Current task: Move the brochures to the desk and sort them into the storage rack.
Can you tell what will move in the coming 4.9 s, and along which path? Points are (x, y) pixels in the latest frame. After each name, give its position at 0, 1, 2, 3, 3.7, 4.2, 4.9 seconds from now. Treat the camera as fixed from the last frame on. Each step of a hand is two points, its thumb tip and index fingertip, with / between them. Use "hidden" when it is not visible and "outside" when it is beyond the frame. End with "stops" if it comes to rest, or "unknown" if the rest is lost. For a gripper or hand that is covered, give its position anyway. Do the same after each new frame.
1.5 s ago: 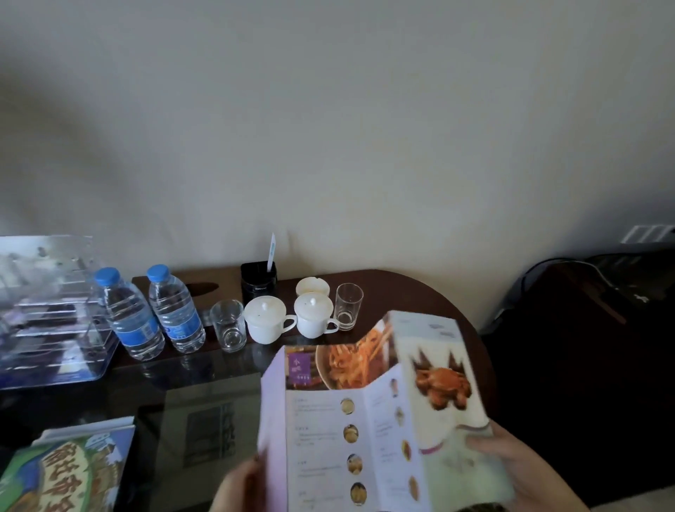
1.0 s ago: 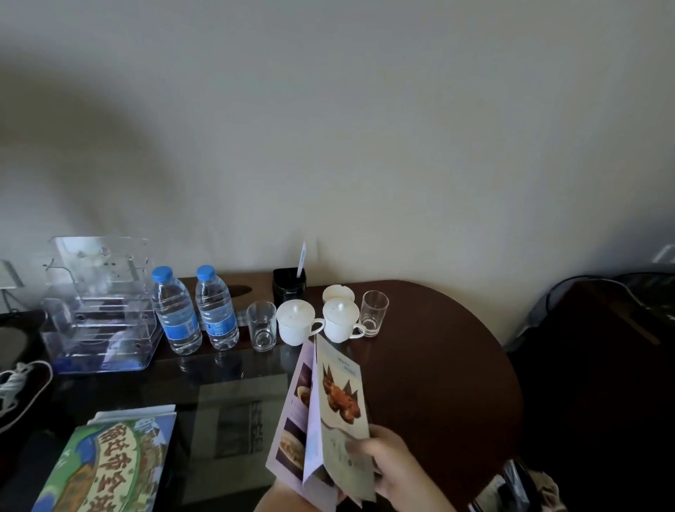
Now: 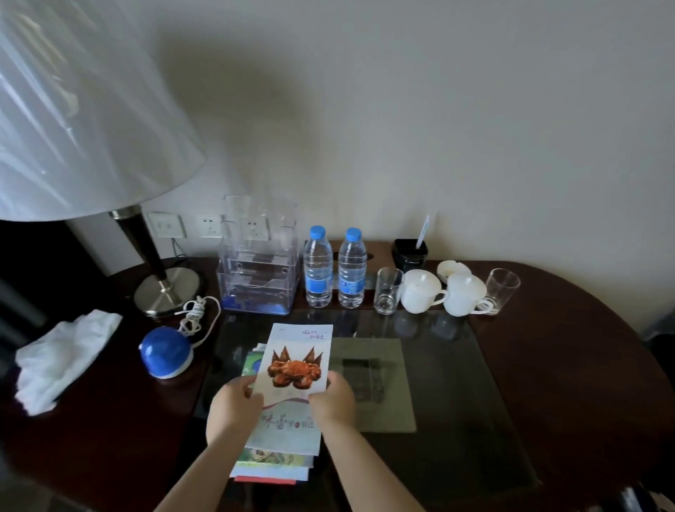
crab-cover food brochure: (291, 389) (272, 400) (431, 380) (285, 389) (292, 391) stops
green illustrated tourist map: (251, 364) hidden (458, 366) (429, 397) (407, 400) (515, 393) (468, 370)
pale watercolor landscape brochure: hidden hidden hidden hidden hidden (415, 392) (457, 372)
left hand: (255, 396)/(261, 381) (269, 406)/(232, 411) (425, 390)/(386, 374) (312, 407)/(305, 381) (378, 379)/(370, 377) (399, 399)/(374, 388) (430, 387)/(420, 377)
right hand: (316, 389)/(309, 379) (278, 407)/(302, 407) (431, 385)/(470, 374) (404, 368)/(423, 360) (414, 398)/(437, 393) (539, 389)/(532, 395) (462, 372)/(462, 364)

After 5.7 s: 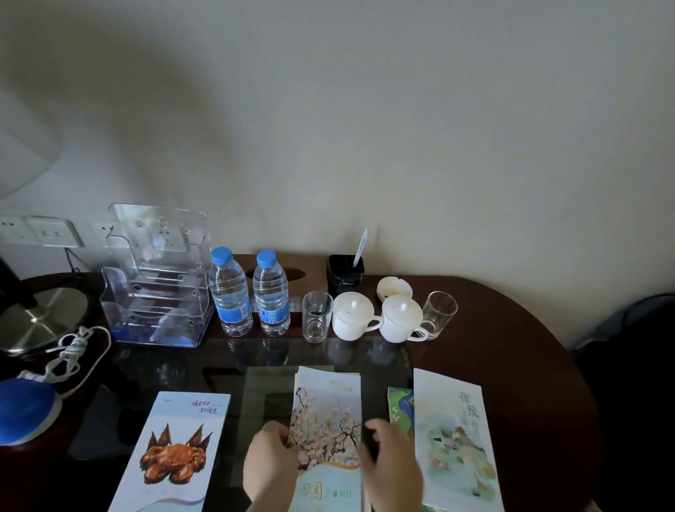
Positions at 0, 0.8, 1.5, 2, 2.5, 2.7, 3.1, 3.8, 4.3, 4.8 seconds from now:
blossom-cover brochure bundle: (327, 441) (166, 456) (187, 447) (170, 399) (151, 345) (139, 256) (124, 239) (135, 270) (145, 284) (147, 286)
left hand: (298, 445)/(292, 436) (128, 469)/(131, 455) (148, 472)/(140, 471) unknown
right hand: (358, 439)/(364, 419) (194, 462)/(208, 469) (221, 445)/(230, 436) unknown

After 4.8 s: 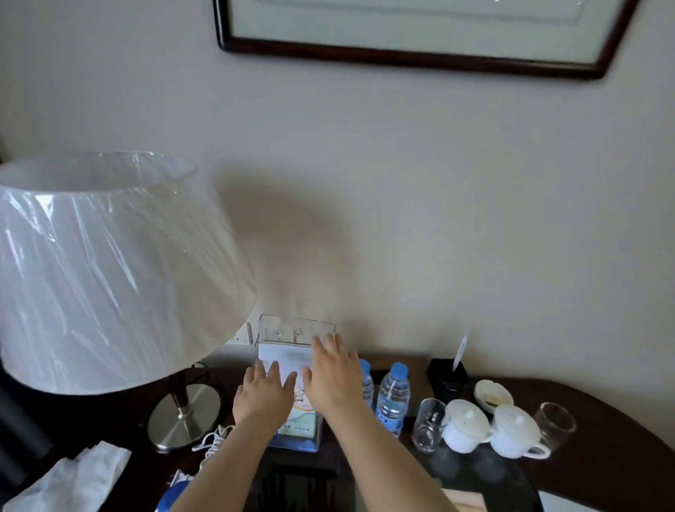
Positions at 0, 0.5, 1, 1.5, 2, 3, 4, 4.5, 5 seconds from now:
red and yellow safety leaflet bundle: (466, 501) (466, 501) (466, 501) outside outside outside (300, 356) (287, 385) (295, 385)
horse statue brochure: hidden hidden hidden hidden outside outside (350, 507) stops
left hand: (292, 371)/(273, 357) (451, 400)/(423, 383) outside outside outside outside (275, 367)/(263, 365) (269, 379)/(254, 377) (270, 395)/(265, 377)
right hand: (305, 361)/(317, 332) (486, 403)/(492, 385) outside outside outside outside (316, 363)/(315, 354) (306, 379)/(307, 371) (300, 394)/(323, 365)

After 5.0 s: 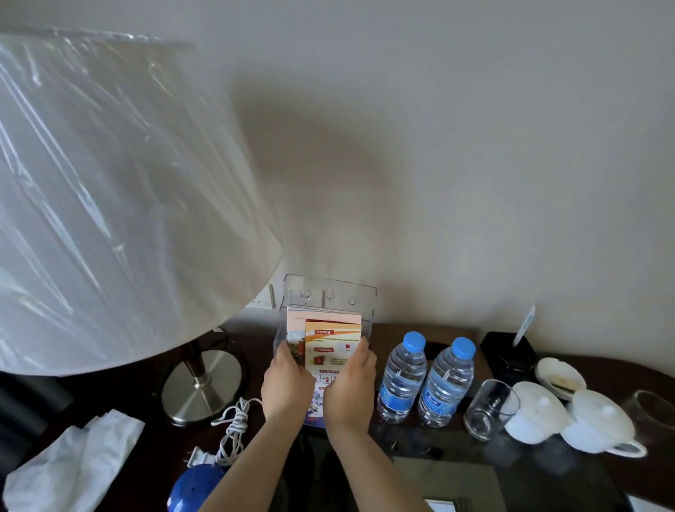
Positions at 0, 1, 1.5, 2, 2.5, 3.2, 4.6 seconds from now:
horse statue brochure: (440, 507) (440, 507) outside hidden hidden (370, 259) (350, 282)
left hand: (298, 368)/(292, 347) outside/(402, 473) outside unknown
right hand: (335, 370)/(362, 336) (471, 511)/(478, 457) outside unknown

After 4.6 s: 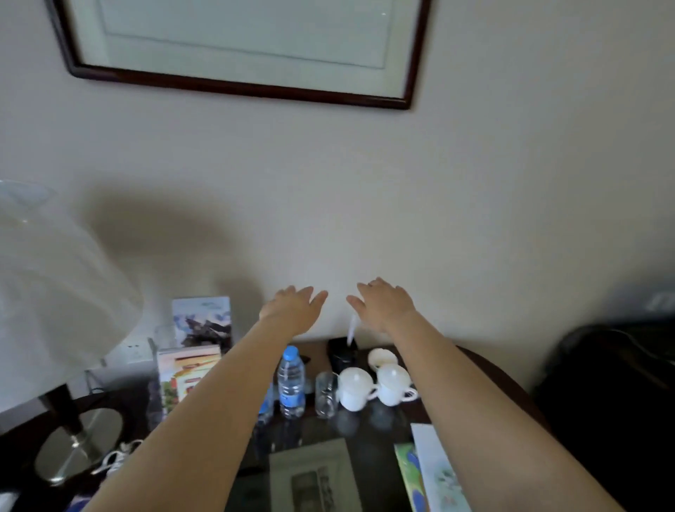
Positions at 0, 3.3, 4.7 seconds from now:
green illustrated tourist map: (410, 477) hidden (210, 311)
pale watercolor landscape brochure: (441, 473) hidden (211, 276)

